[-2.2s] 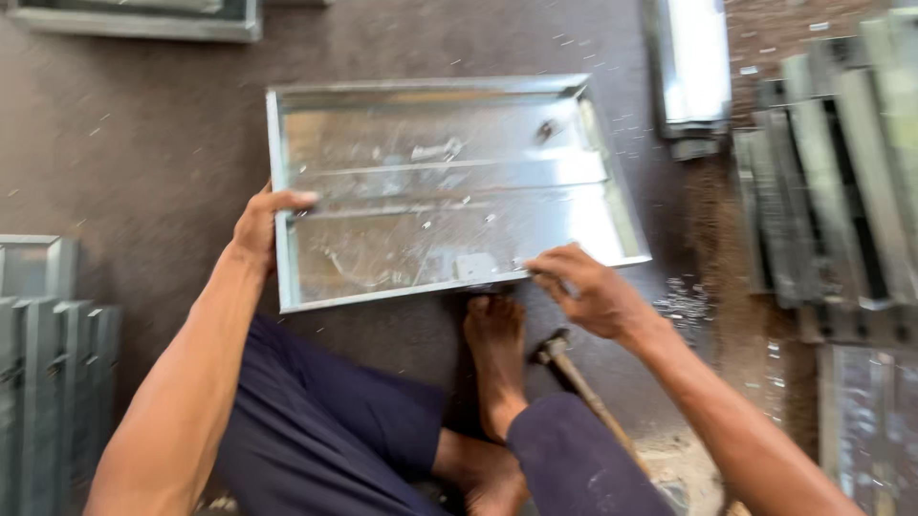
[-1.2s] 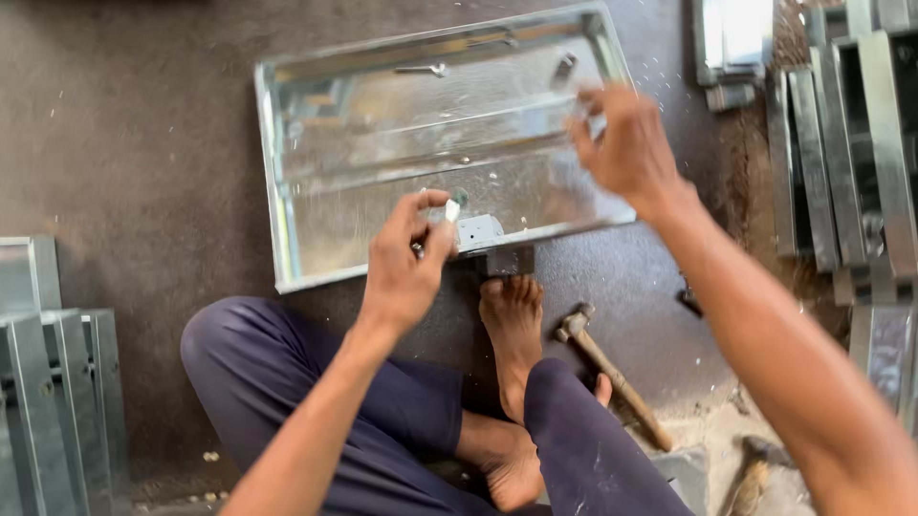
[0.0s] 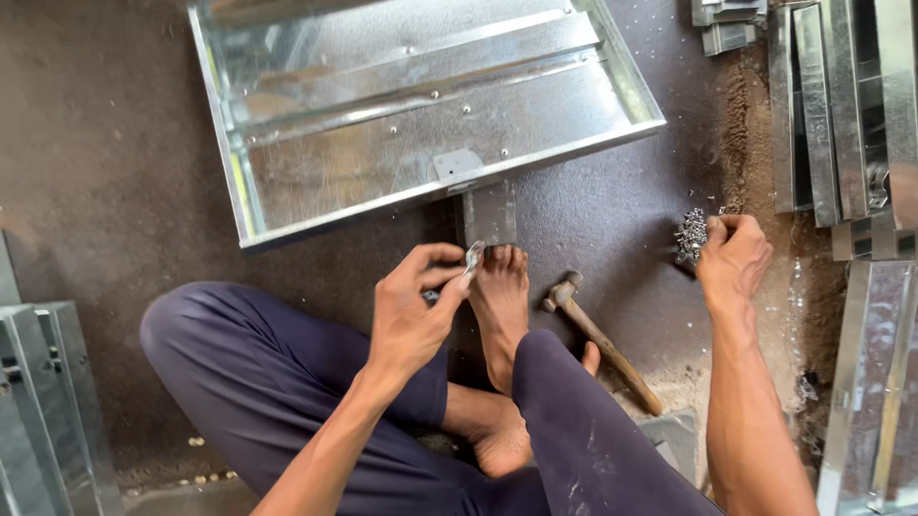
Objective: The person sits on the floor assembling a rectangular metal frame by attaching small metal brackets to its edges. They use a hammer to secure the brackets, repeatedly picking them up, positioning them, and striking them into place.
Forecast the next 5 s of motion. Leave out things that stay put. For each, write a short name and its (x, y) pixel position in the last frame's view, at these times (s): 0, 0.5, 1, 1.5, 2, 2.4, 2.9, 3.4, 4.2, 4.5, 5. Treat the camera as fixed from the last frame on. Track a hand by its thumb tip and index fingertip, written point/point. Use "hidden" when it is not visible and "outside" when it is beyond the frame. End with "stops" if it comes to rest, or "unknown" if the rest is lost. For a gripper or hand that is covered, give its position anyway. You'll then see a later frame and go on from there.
rectangular galvanized metal tray: (416, 86) (416, 86) (416, 86) (416, 86) (453, 62) outside (428, 5) (446, 135) (413, 120) (411, 140) (447, 194)
wooden-handled ball-peen hammer: (602, 344) (602, 344) (602, 344) (602, 344) (602, 344) (602, 344) (602, 344) (602, 344) (517, 255) (530, 243) (610, 380)
curved metal handle: (468, 265) (482, 263) (489, 261) (490, 259) (447, 126) outside (427, 63) hidden hidden hidden hidden
left hand: (460, 276)/(453, 255) (479, 275)/(473, 256) (487, 273)/(479, 257) (483, 271)/(476, 250) (374, 136)/(381, 96) outside (353, 39)/outside (397, 267)/(482, 227) (411, 243)/(475, 211) (402, 257)/(476, 217) (446, 313)/(496, 242)
right hand: (701, 210)/(711, 209) (682, 225)/(687, 223) (507, 250)/(503, 238) (505, 249)/(507, 224) (513, 176)/(515, 164) outside (538, 39)/(499, 19) (514, 237)/(498, 220) (559, 295)/(551, 302) (536, 276)/(536, 291) (630, 392)/(635, 384)

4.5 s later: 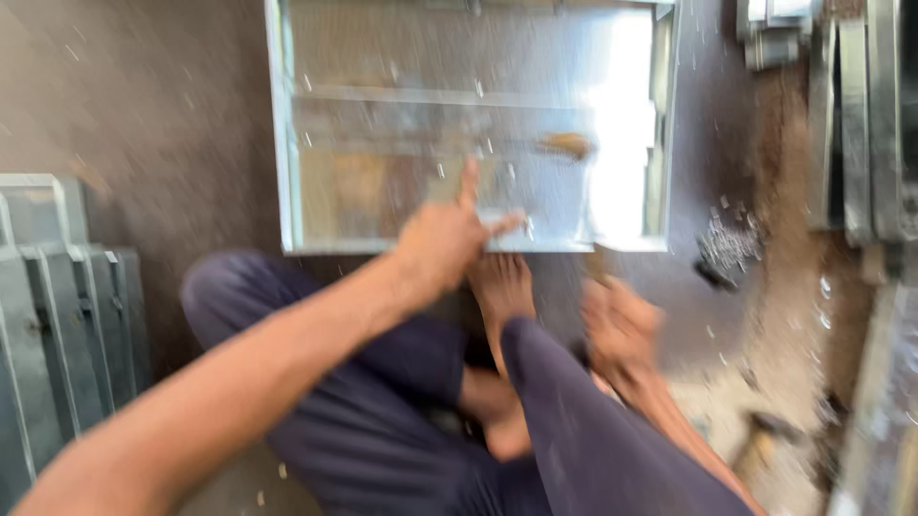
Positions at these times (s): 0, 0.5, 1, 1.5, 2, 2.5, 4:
rectangular galvanized metal tray: (473, 122) (507, 176) outside outside outside outside (593, 111)
wooden-handled ball-peen hammer: (591, 229) (646, 383) (698, 313) (698, 313) (698, 313) (698, 313) (643, 285)
left hand: (450, 237)/(529, 204) (493, 294)/(550, 229) outside outside outside outside (513, 235)/(569, 194)
right hand: (584, 270)/(580, 285) (663, 402)/(669, 395) (777, 175)/(771, 175) outside outside outside (643, 345)/(633, 334)

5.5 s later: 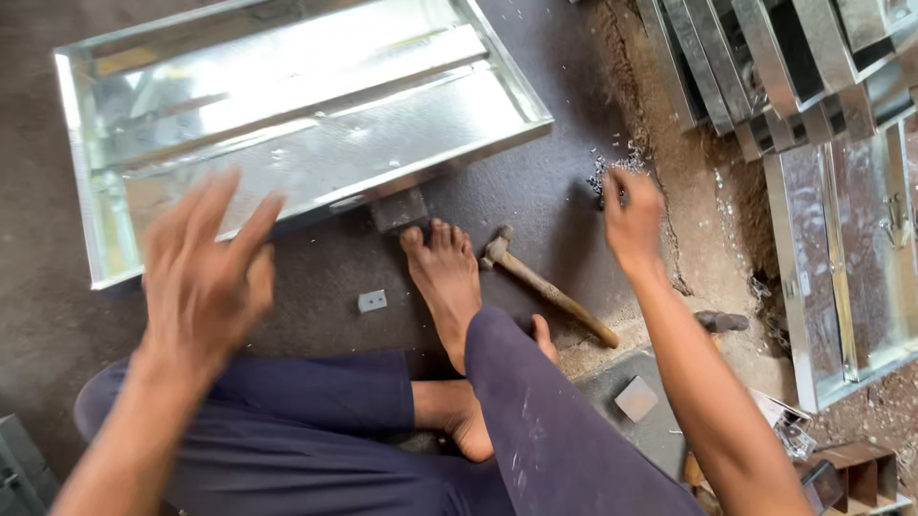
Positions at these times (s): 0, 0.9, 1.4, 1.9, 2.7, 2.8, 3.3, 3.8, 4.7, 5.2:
rectangular galvanized metal tray: (301, 122) (301, 122) (301, 122) (301, 122) (301, 122) (301, 122) (301, 122) (301, 122) (296, 148) (296, 156)
small metal bracket with holes: (372, 301) (390, 283) (405, 280) (410, 259) (419, 267) (419, 261) (429, 261) (414, 215) hidden hidden
left hand: (259, 260)/(273, 212) (379, 278)/(376, 259) (388, 275)/(390, 258) (384, 262)/(383, 246) (396, 276)/(387, 252) (394, 275)/(383, 248) (399, 274)/(396, 252) (398, 234)/(407, 220) (326, 260)/(342, 248) (321, 252)/(324, 240)
right hand: (607, 183)/(611, 176) (598, 169)/(600, 163) (582, 169)/(592, 164) (515, 209)/(521, 208) (423, 256)/(419, 243) (417, 263)/(413, 248) (411, 266)/(411, 248) (442, 226)/(443, 214) (496, 184)/(496, 176) (502, 211)/(505, 194)

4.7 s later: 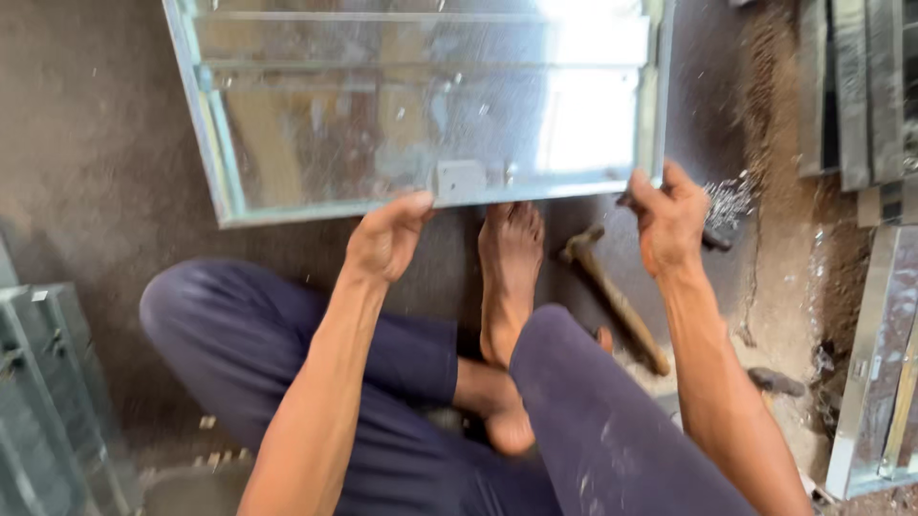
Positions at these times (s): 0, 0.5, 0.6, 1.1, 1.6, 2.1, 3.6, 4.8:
rectangular galvanized metal tray: (427, 72) (420, 78) (410, 84) (413, 79) (422, 79) (424, 79) outside outside
wooden-handled ball-peen hammer: (615, 302) (615, 302) (615, 302) (577, 233) (748, 312) (768, 216) (640, 308) (640, 308)
left hand: (416, 211)/(435, 201) (411, 199)/(417, 185) (402, 200)/(398, 171) (404, 186)/(422, 179) (406, 188)/(408, 165) (403, 186)/(408, 174) (882, 465)/(883, 414) (894, 68)/(835, 20)
right hand: (630, 180)/(630, 169) (621, 211)/(627, 191) (607, 287)/(643, 252) (583, 300)/(578, 300) (572, 278)/(573, 282) (615, 282)/(610, 283) (903, 449)/outside (900, 52)/outside

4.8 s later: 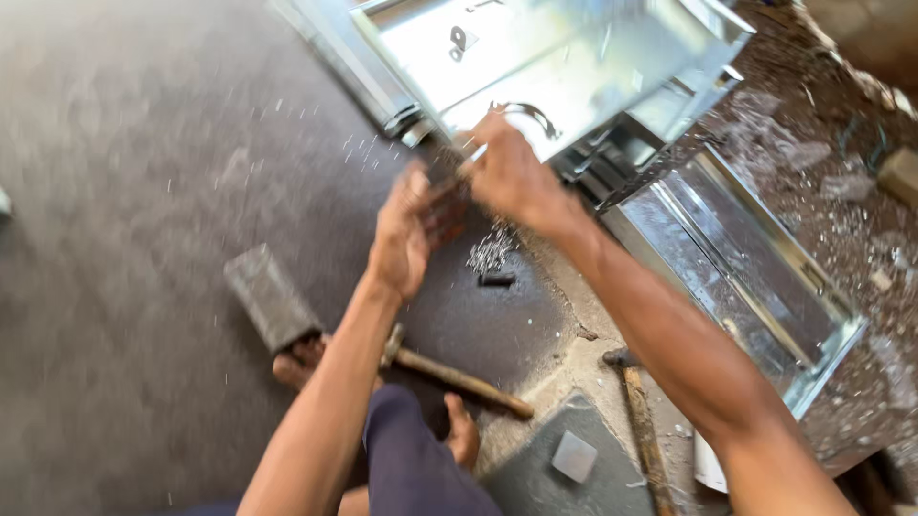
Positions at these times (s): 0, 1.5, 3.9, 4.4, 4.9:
rectangular galvanized metal tray: (552, 57) (315, 254) (212, 263) (207, 190) (293, 272)
curved metal handle: (528, 113) (189, 235) hidden (218, 217) hidden
left hand: (418, 186)/(420, 163) (160, 241)/(161, 237) (131, 330)/(126, 307) (165, 233)/(89, 164) (256, 362)/(261, 349)
right hand: (468, 158)/(464, 134) (487, 197)/(484, 193) (244, 330)/(249, 318) (236, 194)/(239, 185) (362, 299)/(338, 289)

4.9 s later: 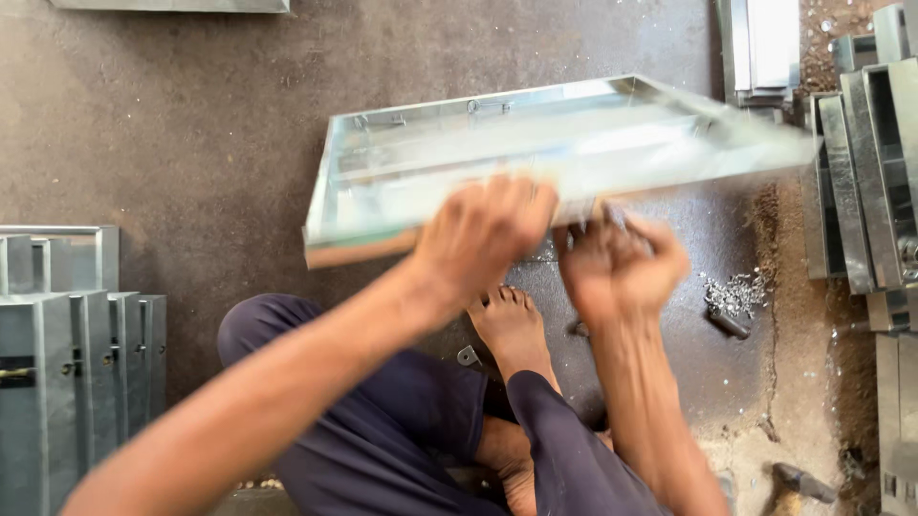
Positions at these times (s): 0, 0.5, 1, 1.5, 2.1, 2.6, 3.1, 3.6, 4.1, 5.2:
rectangular galvanized metal tray: (538, 151) (521, 174) (502, 179) (544, 120) (465, 41) (423, 37) (432, 40) (440, 43) hidden (505, 193)
curved metal handle: hidden hidden hidden hidden (542, 72) (548, 29) (534, 38) (537, 53) (545, 103) hidden
left hand: (502, 210)/(521, 200) (472, 298)/(543, 272) (464, 298)/(553, 243) (487, 155)/(574, 114) (518, 43)/(506, 27) (546, 43)/(540, 33) unknown
right hand: (635, 207)/(607, 185) (580, 266)/(573, 255) (579, 272)/(578, 253) (552, 147)/(560, 131) (580, 49)/(572, 39) (582, 33)/(588, 21) (580, 38)/(582, 31) (572, 32)/(573, 35) (567, 102)/(570, 78) (630, 344)/(649, 337)

